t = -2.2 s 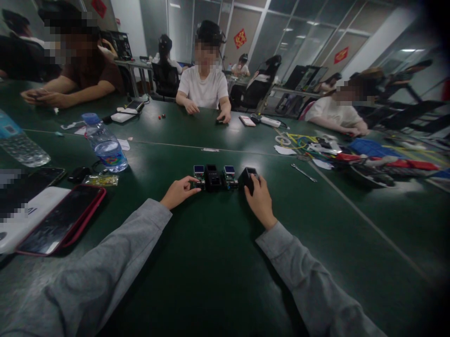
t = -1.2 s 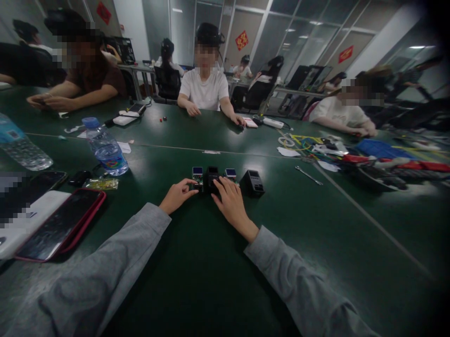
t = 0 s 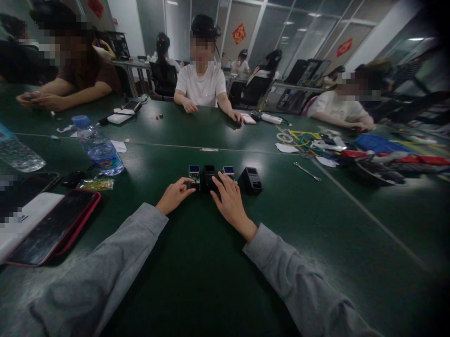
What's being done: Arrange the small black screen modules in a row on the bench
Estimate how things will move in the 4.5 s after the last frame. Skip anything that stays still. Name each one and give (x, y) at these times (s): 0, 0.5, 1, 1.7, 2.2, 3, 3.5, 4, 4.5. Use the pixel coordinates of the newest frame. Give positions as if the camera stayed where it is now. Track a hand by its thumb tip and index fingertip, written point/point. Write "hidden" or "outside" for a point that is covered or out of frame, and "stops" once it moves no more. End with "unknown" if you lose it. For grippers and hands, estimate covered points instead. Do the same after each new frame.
black plastic module case: (251, 181) (251, 181) (251, 181) (250, 181) (246, 176) (243, 178) stops
right hand: (215, 191)/(213, 177) (228, 187)/(229, 174) (226, 187)/(226, 174) (252, 188)/(259, 175) (247, 188)/(253, 175) (242, 190)/(249, 176) stops

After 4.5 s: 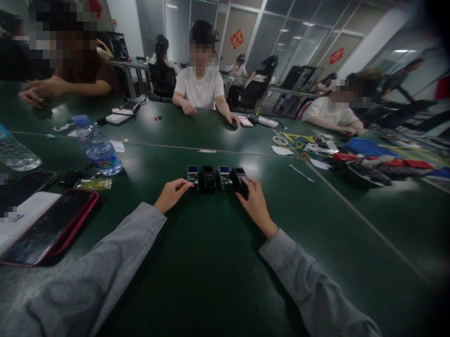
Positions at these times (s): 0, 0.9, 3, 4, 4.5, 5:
black plastic module case: (239, 180) (245, 179) (391, 288) stops
right hand: (239, 192)/(243, 178) (248, 185)/(256, 177) (339, 246)/(375, 224) (224, 181)/(229, 171) (227, 178)/(230, 173) (233, 177)/(230, 173)

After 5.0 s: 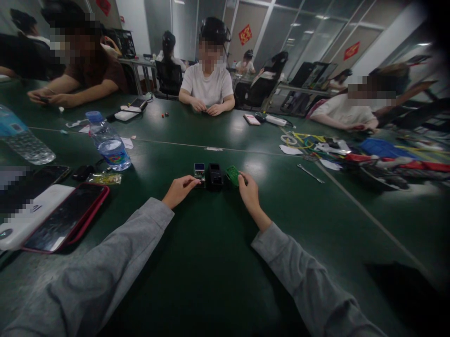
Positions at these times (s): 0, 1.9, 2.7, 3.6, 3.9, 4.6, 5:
black plastic module case: (404, 292) (381, 258) (207, 245) stops
green circuit board with screen: (234, 176) (392, 253) (206, 243) stops
right hand: (240, 176)/(237, 172) (377, 262)/(398, 245) (227, 212)/(224, 195) (216, 194)/(214, 177) stops

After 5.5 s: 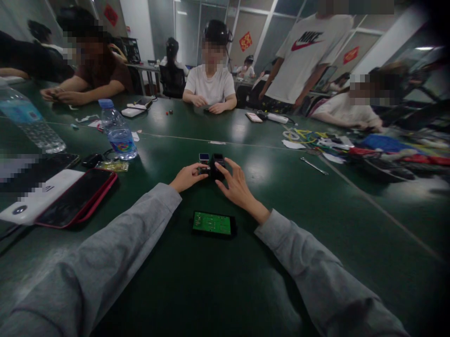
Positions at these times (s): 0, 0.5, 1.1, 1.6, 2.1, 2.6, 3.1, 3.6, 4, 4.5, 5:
black plastic module case: (218, 167) (218, 167) (220, 169) (222, 168) (228, 167) (231, 166) (238, 169) (298, 200) (417, 263) stops
green circuit board with screen: (204, 165) (204, 165) (204, 165) (204, 165) (204, 165) (204, 165) (204, 165) (204, 165) (204, 165) (204, 165) (214, 176)
left hand: (207, 176)/(207, 168) (207, 176)/(207, 168) (207, 177)/(207, 169) (208, 176)/(207, 169) (208, 177)/(207, 169) (207, 177)/(207, 168) (207, 177)/(207, 169) (207, 178)/(208, 169) (198, 160)/(199, 163) (193, 155)/(192, 170) (195, 156)/(193, 170)
right hand: (218, 181)/(216, 165) (219, 180)/(216, 168) (220, 180)/(219, 168) (226, 174)/(225, 160) (227, 172)/(233, 162) (235, 167)/(238, 162) (240, 174)/(246, 165) unknown

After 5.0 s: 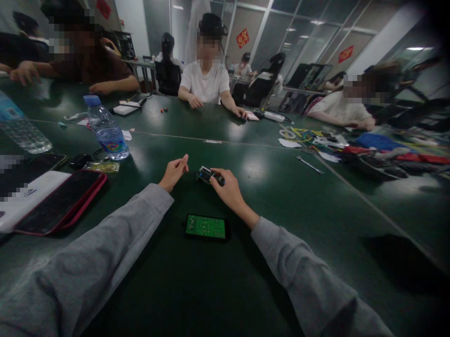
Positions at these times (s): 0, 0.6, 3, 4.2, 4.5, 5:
black plastic module case: (405, 262) (405, 262) (400, 252) (211, 183) stops
green circuit board with screen: (209, 176) (209, 177) (400, 243) (207, 180) stops
left hand: (188, 156)/(186, 170) (187, 156)/(186, 170) (189, 159)/(187, 173) (200, 172)/(201, 167) (199, 172)/(200, 167) (200, 172)/(197, 173)
right hand: (212, 178)/(210, 170) (214, 174)/(211, 171) (381, 245)/(405, 233) (207, 196)/(212, 174) (210, 192)/(212, 173) (215, 192)/(212, 172)

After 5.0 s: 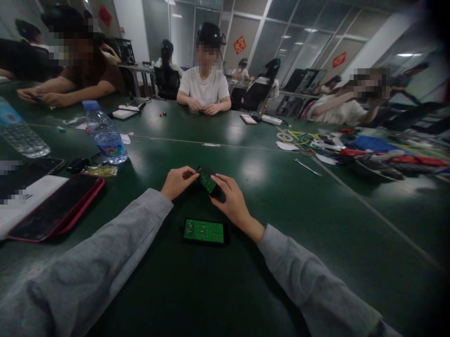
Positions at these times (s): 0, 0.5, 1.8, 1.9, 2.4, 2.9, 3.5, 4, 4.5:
black plastic module case: (211, 184) (210, 182) (218, 177) (218, 177) (217, 175) (219, 170) (217, 171) (214, 170) (211, 170)
green circuit board with screen: (207, 182) (206, 180) (193, 174) (195, 174) (195, 170) (196, 168) (197, 168) stops
left hand: (199, 175)/(196, 176) (197, 174)/(197, 175) (188, 163)/(187, 163) (190, 165)/(189, 161) (194, 183)/(194, 158) (197, 177)/(195, 159) (197, 183)/(196, 160) (198, 184)/(199, 164) (198, 183)/(199, 165)
right hand: (214, 195)/(211, 175) (214, 195)/(211, 175) (217, 186)/(225, 174) (217, 186)/(225, 174) (219, 187)/(223, 171) (219, 177)/(225, 165) (216, 180)/(221, 168) (213, 182)/(213, 177) (211, 183)/(211, 177)

